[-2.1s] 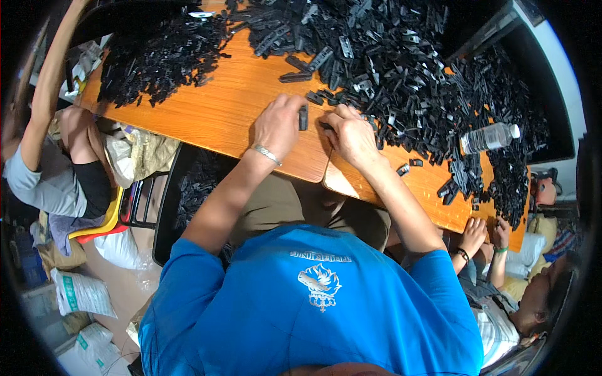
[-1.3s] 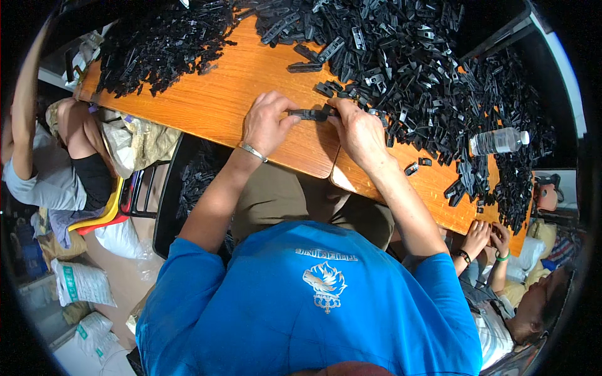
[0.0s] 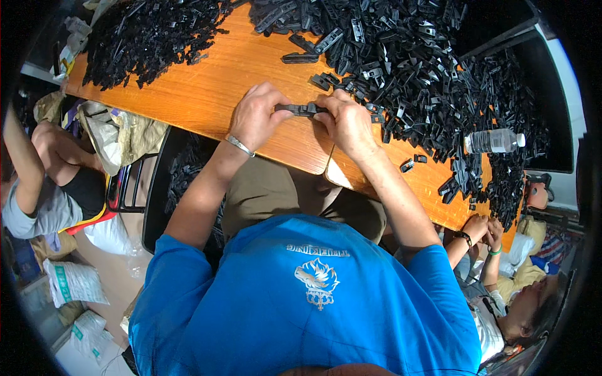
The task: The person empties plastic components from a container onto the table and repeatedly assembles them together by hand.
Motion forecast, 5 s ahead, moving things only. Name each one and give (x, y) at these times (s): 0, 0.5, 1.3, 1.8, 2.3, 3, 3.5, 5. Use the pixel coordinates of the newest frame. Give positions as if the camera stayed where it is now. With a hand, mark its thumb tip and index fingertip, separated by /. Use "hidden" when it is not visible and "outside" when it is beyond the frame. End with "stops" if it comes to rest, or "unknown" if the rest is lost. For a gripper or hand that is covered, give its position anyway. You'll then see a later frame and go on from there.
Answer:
long black plastic clip body: (293, 110) (223, 152) hidden hidden hidden hidden hidden hidden
long black plastic clip body: (299, 58) (299, 58) (309, 80) (288, 93) (252, 124) hidden hidden hidden
small black plastic clip cap: hidden hidden (324, 88) (310, 90) hidden hidden hidden hidden
long black plastic clip body: (303, 43) (303, 43) (303, 43) (303, 43) (303, 43) (295, 53) (289, 96) hidden
long black plastic clip body: (328, 40) (328, 40) (328, 40) (328, 40) (328, 40) (328, 40) (328, 40) (317, 60)
left hand: (285, 114)/(284, 104) (208, 154)/(218, 139) (292, 88)/(293, 86) (280, 100)/(280, 89) (231, 125)/(240, 115) (295, 59)/(291, 49) (277, 87)/(291, 75) (307, 59)/(298, 55)
right hand: (319, 117)/(319, 105) (269, 140)/(274, 131) (323, 96)/(330, 87) (313, 97)/(312, 84) (267, 131)/(271, 123) (329, 89)/(328, 85) (323, 115)/(322, 99) (344, 94)/(339, 88)

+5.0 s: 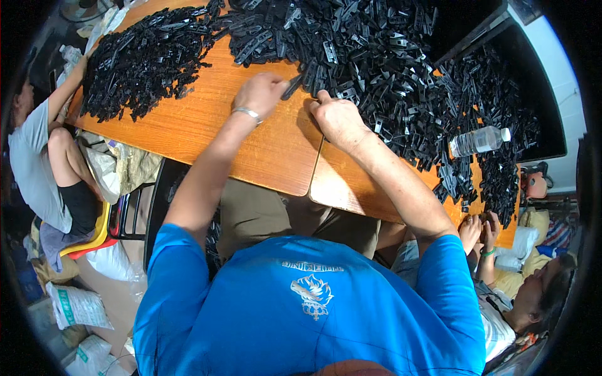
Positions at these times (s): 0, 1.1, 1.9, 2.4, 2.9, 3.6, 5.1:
long black plastic clip body: (293, 86) (291, 127) (282, 128) (257, 139) hidden hidden hidden
small black plastic clip cap: hidden (313, 132) (301, 127) hidden hidden hidden hidden
long black plastic clip body: hidden (293, 77) (293, 77) (293, 77) (295, 76) (278, 105) (262, 115)
left hand: (286, 86)/(278, 82) (274, 124)/(282, 116) (276, 134)/(275, 124) (245, 145)/(244, 136) (290, 87)/(288, 69) (276, 99)/(277, 94) (260, 122)/(257, 116)
right hand: (323, 115)/(318, 110) (314, 139)/(316, 127) (303, 133)/(304, 120) (259, 146)/(264, 139) (323, 119)/(323, 110) (321, 130)/(319, 124) (268, 120)/(274, 115)

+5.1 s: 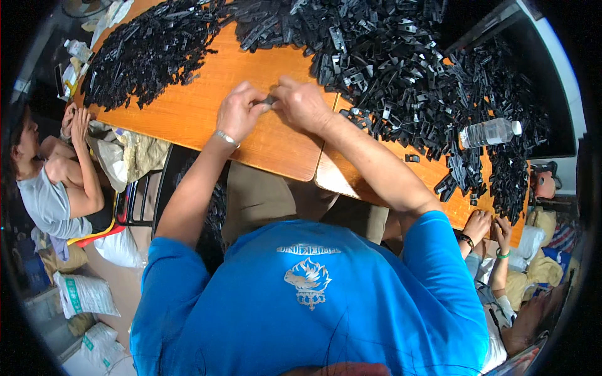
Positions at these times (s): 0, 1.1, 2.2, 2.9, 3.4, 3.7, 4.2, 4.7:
long black plastic clip body: hidden (291, 80) (289, 112) (281, 111) (225, 151) hidden hidden hidden
small black plastic clip cap: hidden (323, 94) (300, 127) (302, 107) hidden hidden hidden hidden
long black plastic clip body: hidden hidden (274, 83) (274, 83) (274, 83) (282, 80) (270, 96) (264, 98)
left hand: (266, 108)/(263, 102) (282, 88)/(288, 78) (291, 125)/(290, 121) (274, 117)/(270, 109) (205, 151)/(213, 138) (281, 86)/(277, 74) (273, 102)/(265, 95) (262, 103)/(257, 92)
right hand: (274, 106)/(281, 101) (337, 100)/(333, 94) (297, 133)/(301, 117) (308, 114)/(305, 101) (256, 138)/(258, 129) (307, 78)/(315, 75) (303, 94)/(308, 86) (288, 98)/(289, 86)

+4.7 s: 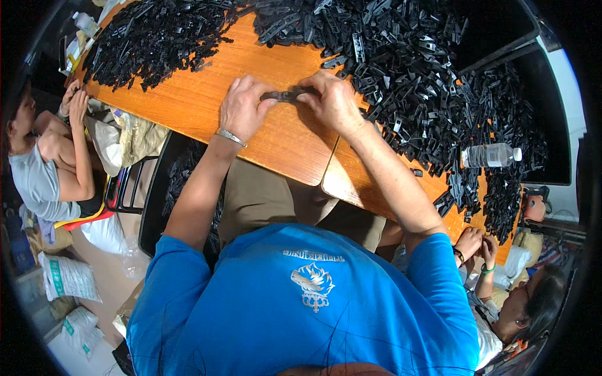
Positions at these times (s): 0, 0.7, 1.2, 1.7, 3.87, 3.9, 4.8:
long black plastic clip body: (278, 96) (259, 100) (261, 108) (257, 105) (286, 88) (288, 88) hidden
small black plastic clip cap: (301, 91) (287, 98) (277, 103) hidden (302, 130) (302, 130) hidden
left hand: (274, 101)/(270, 89) (259, 104)/(254, 99) (257, 113)/(252, 106) (252, 111)/(246, 105) (280, 95)/(277, 88) (281, 96)/(279, 88) (240, 74)/(239, 52)
right hand: (302, 99)/(304, 87) (267, 104)/(270, 97) (279, 110)/(280, 99) (265, 109)/(264, 100) (310, 93)/(307, 82) (310, 91)/(307, 81) (294, 136)/(294, 130)

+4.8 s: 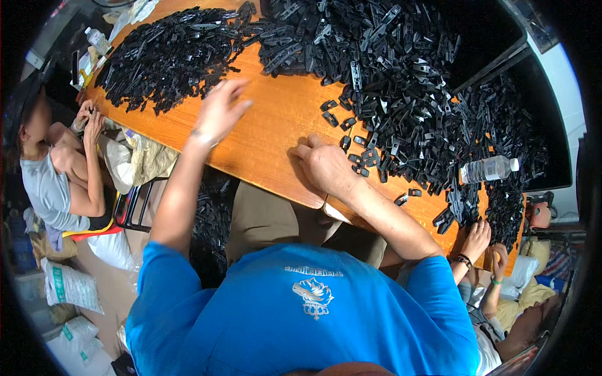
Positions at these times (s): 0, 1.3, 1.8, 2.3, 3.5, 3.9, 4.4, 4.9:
small black plastic clip cap: hidden (309, 153) (307, 147) (288, 147) (289, 146) hidden hidden hidden
long black plastic clip body: hidden (262, 104) (260, 128) (267, 150) (274, 149) (227, 173) hidden hidden
long black plastic clip body: hidden hidden hidden (264, 115) (264, 115) (264, 115) (260, 115) (280, 131)
left hand: (247, 103)/(246, 81) (264, 107)/(261, 88) (262, 131)/(259, 108) (258, 155)/(255, 146) (266, 156)/(261, 148) (210, 175)/(215, 166) (272, 114)/(259, 107) (278, 132)/(278, 122)
right hand: (297, 162)/(298, 156) (310, 164)/(319, 156) (309, 159)/(315, 147) (289, 154)/(288, 142) (284, 154)/(287, 143) (278, 164)/(286, 151) (328, 126)/(333, 121) (324, 119)/(329, 113)

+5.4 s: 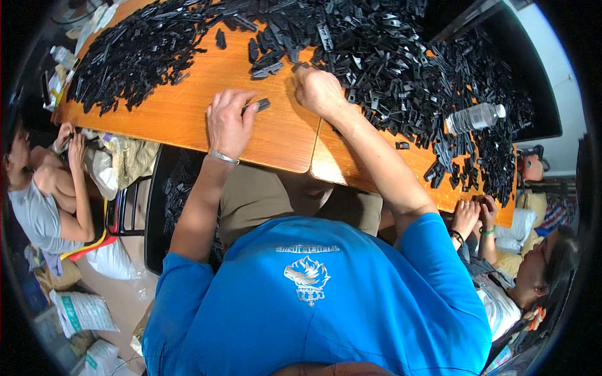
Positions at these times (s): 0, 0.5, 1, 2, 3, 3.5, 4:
small black plastic clip cap: (299, 68) (296, 88) (282, 100) (272, 105) hidden hidden hidden
long black plastic clip body: hidden hidden hidden hidden (272, 70) (259, 95) (261, 98)
small black plastic clip cap: hidden hidden hidden hidden (299, 121) (295, 108) (279, 92)
left hand: (254, 107)/(253, 96) (244, 108)/(244, 97) (246, 110)/(249, 96) (245, 116)/(241, 108) (269, 80)/(268, 69) (250, 102)/(246, 94) (252, 105)/(248, 97)
right hand: (301, 90)/(302, 84) (296, 96)/(302, 84) (282, 102)/(287, 98) (275, 113)/(273, 101) (303, 126)/(294, 114) (302, 116)/(301, 103) (284, 100)/(281, 88)

